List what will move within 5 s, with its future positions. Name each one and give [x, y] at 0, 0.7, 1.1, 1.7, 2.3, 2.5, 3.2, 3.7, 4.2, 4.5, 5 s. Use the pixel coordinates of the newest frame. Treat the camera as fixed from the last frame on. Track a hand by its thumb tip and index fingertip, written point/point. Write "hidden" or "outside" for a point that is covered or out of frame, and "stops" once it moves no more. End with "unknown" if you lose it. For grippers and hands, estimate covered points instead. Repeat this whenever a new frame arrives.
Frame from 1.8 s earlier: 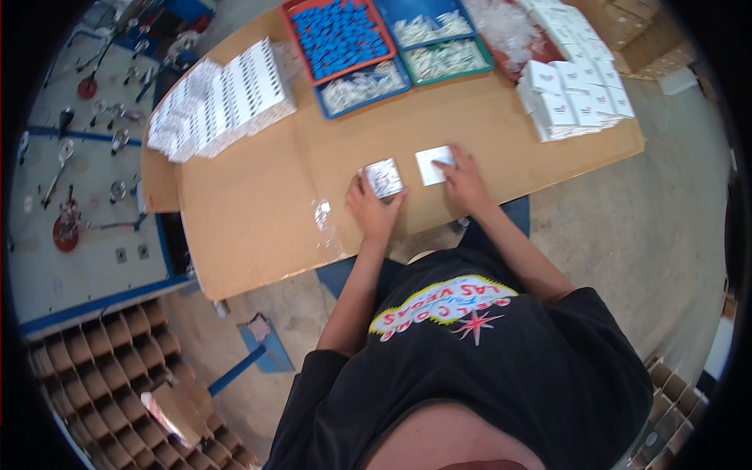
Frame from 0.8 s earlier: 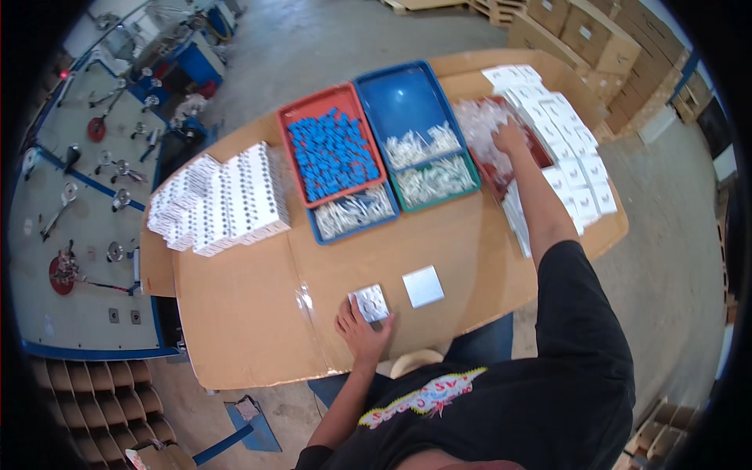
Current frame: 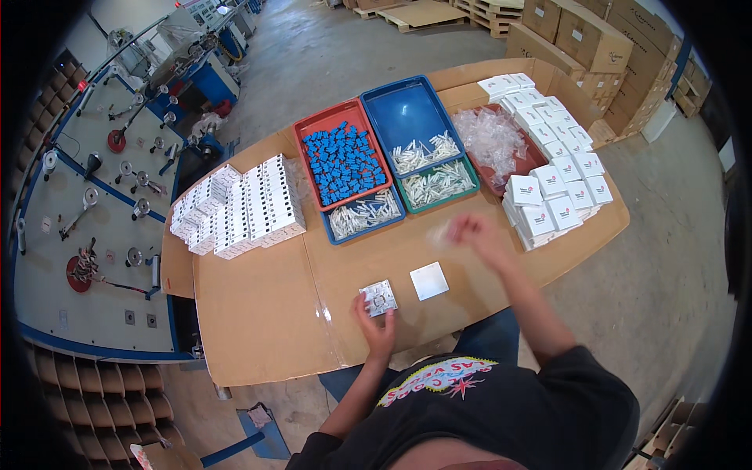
small clear plastic bag: [444, 236] [418, 299] [407, 306] [414, 313] [395, 323] [395, 329] [385, 337] [383, 334] [382, 327] [386, 325] [395, 339]
left hand: [395, 308]/[366, 293] [405, 307]/[408, 304] [400, 307]/[402, 306] [410, 316]/[405, 314] [408, 321]/[397, 309] [407, 327]/[397, 315] [396, 334]/[387, 321] [392, 331]/[384, 317] [366, 315]/[387, 306] [370, 312]/[391, 304] [387, 335]/[403, 320]
right hand: [457, 227]/[455, 222] [431, 288]/[431, 283] [415, 312]/[414, 303] [417, 309]/[414, 307] [424, 251]/[421, 250] [425, 202]/[422, 200] [422, 201]/[421, 199] [431, 176]/[431, 173] [394, 252]/[398, 249] [383, 304]/[387, 302] [398, 225]/[398, 225]

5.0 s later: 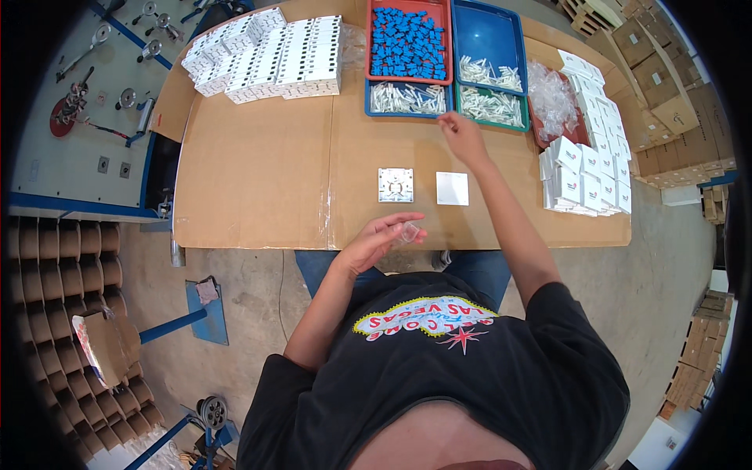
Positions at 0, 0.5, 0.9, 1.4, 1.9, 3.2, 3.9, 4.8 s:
small clear plastic bag: [407, 233] [382, 227] [385, 213] [398, 213] [400, 227] [406, 238] stops
screw with white wall plug: hidden hidden [409, 170] [400, 215] hidden hidden hidden hidden
left hand: [403, 224]/[420, 216] [369, 210]/[393, 210] [372, 194]/[399, 194] [385, 194]/[407, 196] [390, 204]/[415, 212] [399, 215]/[423, 231] stops
right hand: [439, 125]/[438, 125] [448, 113]/[445, 110] [415, 161]/[413, 159] [402, 199]/[403, 200] [429, 160]/[423, 162] [476, 77]/[472, 76] [470, 87]/[465, 85] [470, 78]/[470, 74]

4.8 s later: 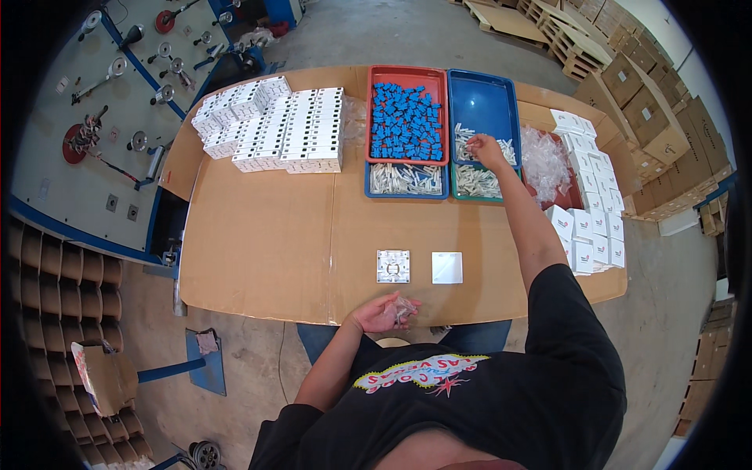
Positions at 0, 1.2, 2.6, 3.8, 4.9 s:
left hand: [396, 290]/[419, 304] [398, 289]/[420, 302] [395, 284]/[416, 287] stops
right hand: [467, 149]/[467, 145] [458, 150]/[457, 148] [411, 289]/[411, 286] [475, 184]/[474, 182] [472, 182]/[474, 180]

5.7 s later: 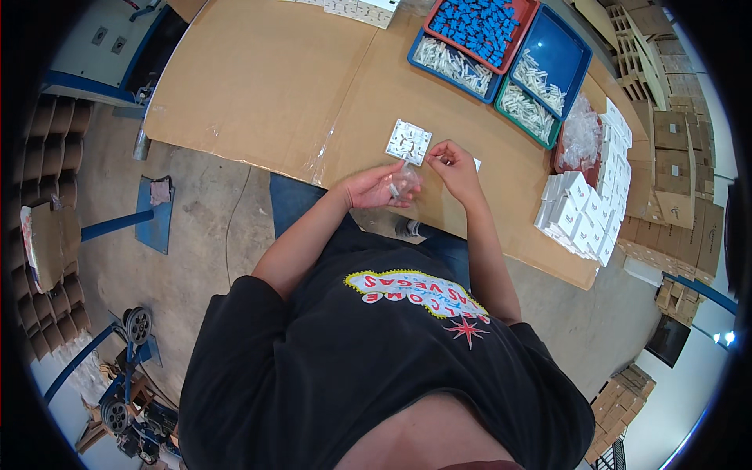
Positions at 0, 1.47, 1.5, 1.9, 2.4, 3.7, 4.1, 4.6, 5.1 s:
small clear plastic bag: [403, 184] [402, 179] [402, 180] [401, 183] [401, 170] [430, 163] [423, 160] stops
screw with white wall plug: hidden hidden hidden [455, 71] [448, 107] hidden hidden hidden hidden
left hand: [399, 161]/[419, 181] [395, 156]/[418, 173] [395, 156]/[418, 174] [397, 159]/[419, 177] [396, 148]/[419, 161] [425, 151]/[430, 148] [419, 147]/[421, 143] [416, 145]/[417, 143] [425, 156]/[424, 151]
right hand: [426, 159]/[430, 156] [436, 110]/[435, 107] [443, 100]/[442, 96] [453, 73]/[452, 67] [456, 116]/[456, 113] [444, 172]/[447, 165] [440, 160]/[437, 154] [433, 157]/[431, 156] [437, 161]/[435, 157]

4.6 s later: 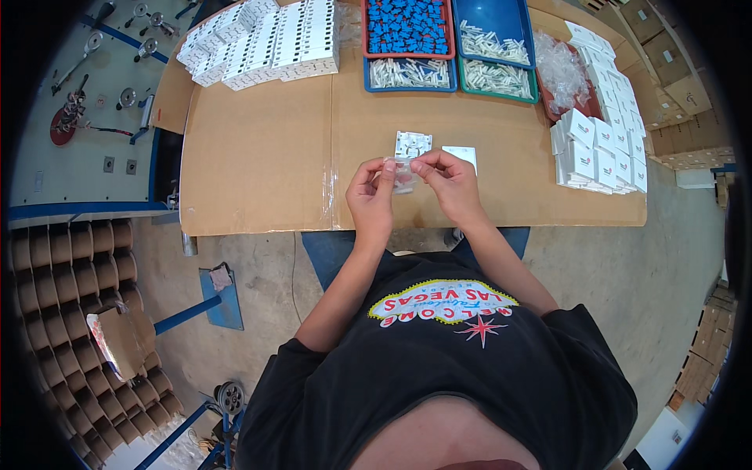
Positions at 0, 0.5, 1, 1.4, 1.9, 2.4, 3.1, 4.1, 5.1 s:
small clear plastic bag: [403, 176] [409, 176] [408, 178] [410, 179] [406, 182] [409, 171] [415, 183] [414, 151] [411, 152]
left hand: [391, 164]/[393, 161] [405, 169]/[405, 164] [402, 167]/[402, 163] [405, 169]/[404, 164] [395, 169]/[402, 166] [379, 165]/[409, 170] [407, 184]/[405, 170] [408, 159]/[404, 152] [414, 176]/[412, 160]
right hand: [413, 167]/[413, 167] [419, 169]/[417, 166] [417, 168]/[414, 166] [417, 169]/[415, 167] [416, 174]/[416, 173] [434, 181]/[428, 179] [426, 190]/[425, 173] [427, 155]/[424, 152] [425, 164]/[425, 162]

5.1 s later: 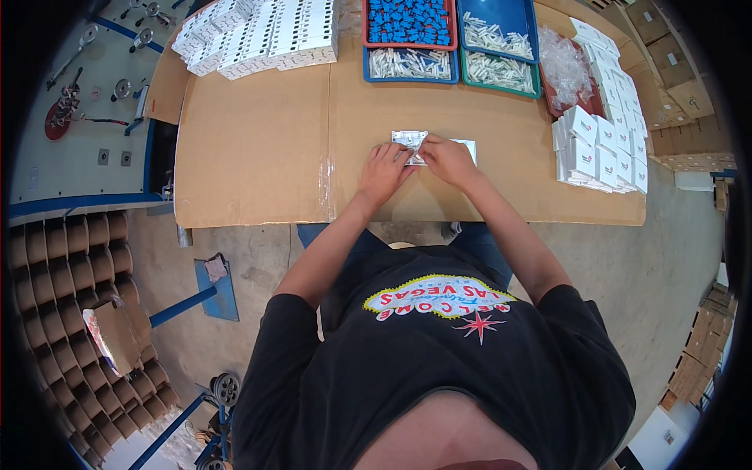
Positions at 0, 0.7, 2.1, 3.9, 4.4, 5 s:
blue terminal connector: hidden hidden outside [406, 140] [402, 139] [396, 134]
left hand: [413, 169]/[412, 152] [415, 165]/[407, 143] [420, 174]/[395, 137] unknown
right hand: [425, 157]/[425, 155] [457, 159]/[460, 152] outside [406, 145]/[405, 135] [434, 142]/[441, 132] [482, 157]/[486, 149]

